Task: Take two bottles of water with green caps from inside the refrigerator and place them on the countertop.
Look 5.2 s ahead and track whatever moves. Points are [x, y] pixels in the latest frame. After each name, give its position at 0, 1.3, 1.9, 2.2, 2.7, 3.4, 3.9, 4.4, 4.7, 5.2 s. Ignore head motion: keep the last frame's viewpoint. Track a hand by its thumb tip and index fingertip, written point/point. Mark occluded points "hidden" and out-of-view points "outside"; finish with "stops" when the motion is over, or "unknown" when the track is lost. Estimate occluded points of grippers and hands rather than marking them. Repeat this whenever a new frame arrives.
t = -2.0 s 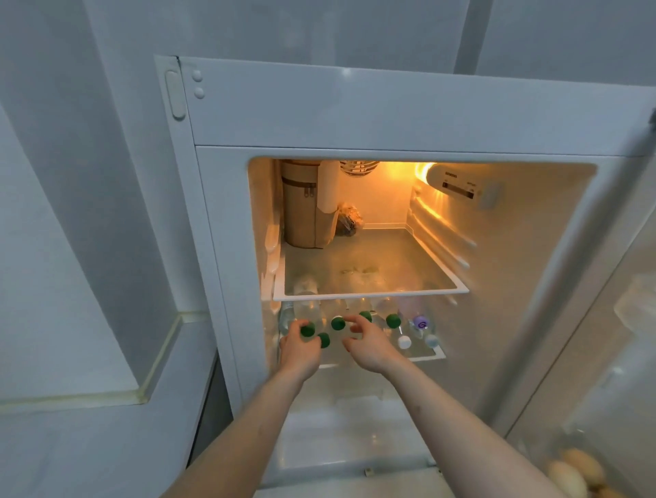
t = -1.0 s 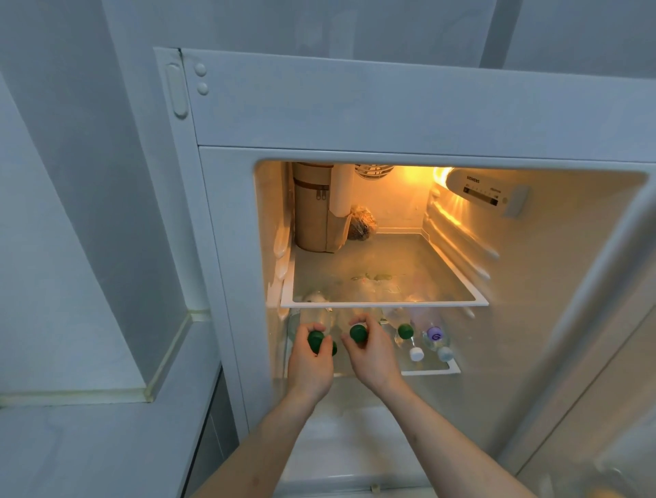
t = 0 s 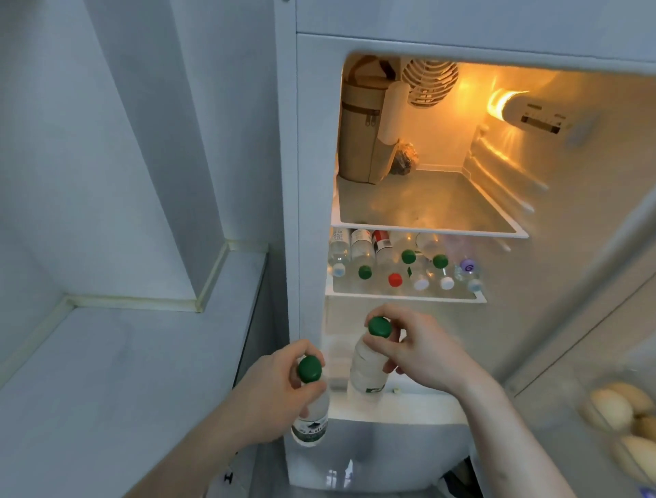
green-capped water bottle: [310, 405] outside hidden hidden hidden hidden hidden hidden hidden hidden
green-capped water bottle: [371, 360] outside hidden hidden hidden hidden hidden hidden hidden hidden
left hand: [327, 381]/[321, 372] outside unknown
right hand: [371, 335]/[374, 332] outside unknown

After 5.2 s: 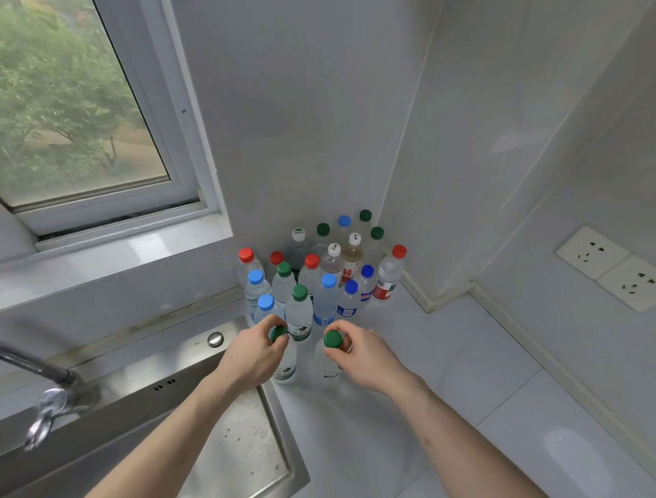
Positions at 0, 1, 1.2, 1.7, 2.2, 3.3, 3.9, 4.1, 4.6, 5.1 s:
green-capped water bottle: [284, 358] [278, 355] [278, 355] [264, 347] [264, 347] hidden hidden hidden hidden hidden
green-capped water bottle: [328, 360] [303, 343] [299, 341] [299, 341] [299, 341] hidden hidden hidden hidden hidden
left hand: [285, 331]/[287, 330] [272, 327]/[275, 312] [270, 328]/[277, 311] [337, 367]/[351, 345] outside unknown
right hand: [326, 348]/[328, 339] [302, 329]/[300, 307] [310, 336]/[307, 306] [422, 407]/[414, 369] outside unknown

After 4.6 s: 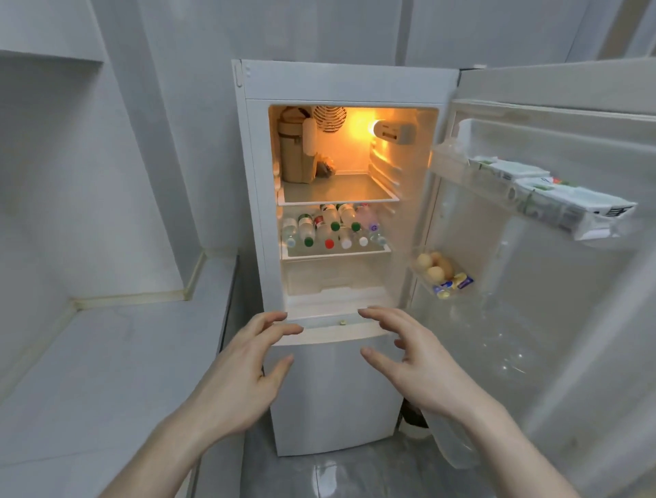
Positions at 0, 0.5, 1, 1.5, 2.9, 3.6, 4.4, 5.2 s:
green-capped water bottle: [331, 217] [331, 217] [331, 217] [330, 211] [314, 216] [251, 308] [106, 444] outside
green-capped water bottle: [350, 217] [350, 217] [350, 217] [348, 211] [350, 215] [306, 283] [150, 372] outside
left hand: [293, 356]/[305, 331] [279, 279]/[290, 263] [315, 240]/[322, 229] [337, 217]/[327, 218] [306, 223]/[307, 223] [243, 288]/[244, 292] [98, 429]/[95, 438] outside
right hand: [367, 350]/[362, 312] [329, 272]/[330, 250] [338, 232]/[341, 219] [348, 222]/[354, 215] [354, 217]/[355, 216] [307, 258]/[307, 260] [142, 358]/[140, 357] outside

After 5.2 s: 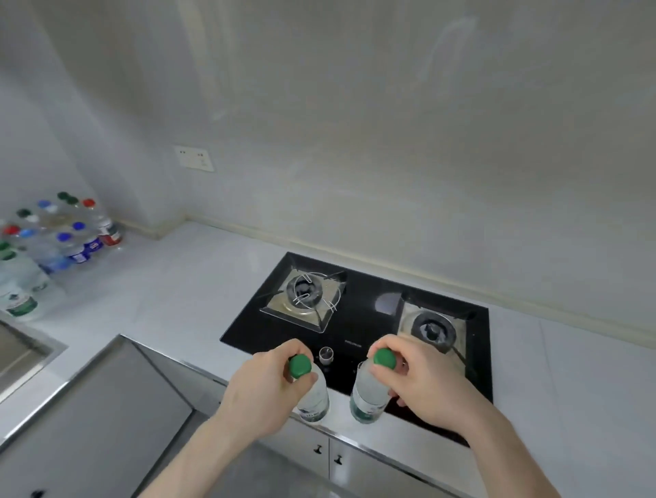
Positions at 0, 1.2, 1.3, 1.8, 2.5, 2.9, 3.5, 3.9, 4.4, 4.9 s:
green-capped water bottle: [310, 391] [48, 329] [49, 312] [45, 286] [38, 259] [36, 257] [31, 255] [29, 254] [25, 253] [19, 255]
green-capped water bottle: [372, 389] [100, 299] [100, 283] [96, 252] [71, 236] [62, 237] [57, 238] [46, 241] [43, 242] [39, 244]
left hand: [321, 374]/[312, 365] [50, 305]/[43, 304] [49, 292]/[41, 290] [43, 263]/[37, 264] [41, 245]/[36, 243] [39, 242]/[32, 239] [32, 238]/[21, 238] [31, 238]/[20, 238] [21, 244]/[22, 237] [21, 263]/[10, 232]
right hand: [376, 366]/[374, 363] [96, 286]/[99, 281] [95, 272]/[99, 268] [90, 243]/[91, 239] [69, 229]/[71, 227] [61, 228]/[63, 226] [53, 230]/[56, 229] [40, 232]/[45, 230] [40, 232]/[43, 226] [46, 233]/[41, 221]

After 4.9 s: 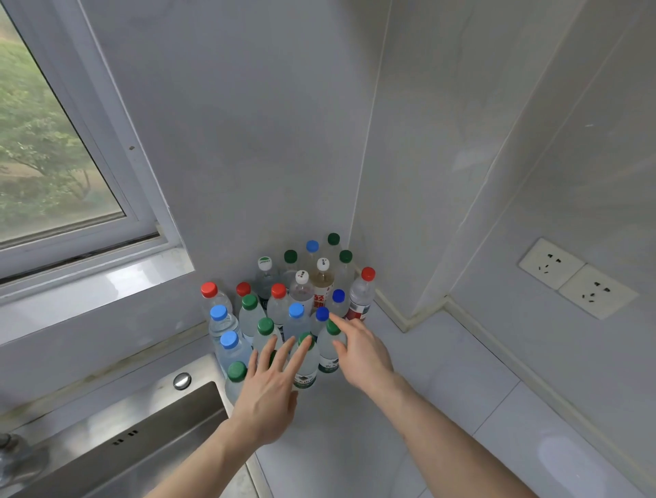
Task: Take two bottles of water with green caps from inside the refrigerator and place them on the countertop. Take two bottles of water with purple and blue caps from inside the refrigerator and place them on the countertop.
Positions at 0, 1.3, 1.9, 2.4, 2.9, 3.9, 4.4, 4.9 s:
left hand: [296, 381]/[304, 330] outside unknown
right hand: [336, 336]/[333, 306] outside unknown

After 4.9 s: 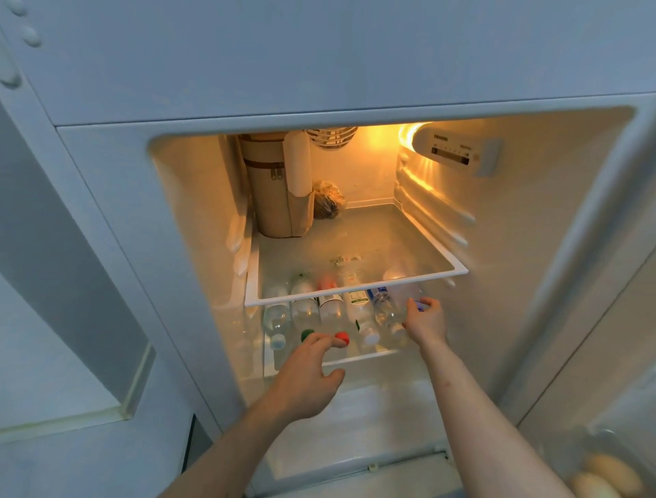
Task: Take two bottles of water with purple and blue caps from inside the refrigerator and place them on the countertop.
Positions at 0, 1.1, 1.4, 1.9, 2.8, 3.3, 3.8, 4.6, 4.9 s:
purple-capped bottle: [408, 294] [342, 385] [326, 391] [316, 395] [333, 460] outside hidden hidden hidden
clear bottle with light blue cap: [414, 307] [414, 307] [417, 305] [416, 311] [426, 439] outside outside hidden hidden
left hand: [345, 364]/[346, 338] [364, 408]/[346, 350] [348, 413]/[330, 355] [336, 414]/[323, 362] [357, 489]/[336, 420] outside unknown
right hand: [410, 300]/[415, 299] [408, 322]/[407, 313] [420, 334]/[433, 322] [422, 329]/[431, 337] [445, 416]/[443, 428] outside outside unknown

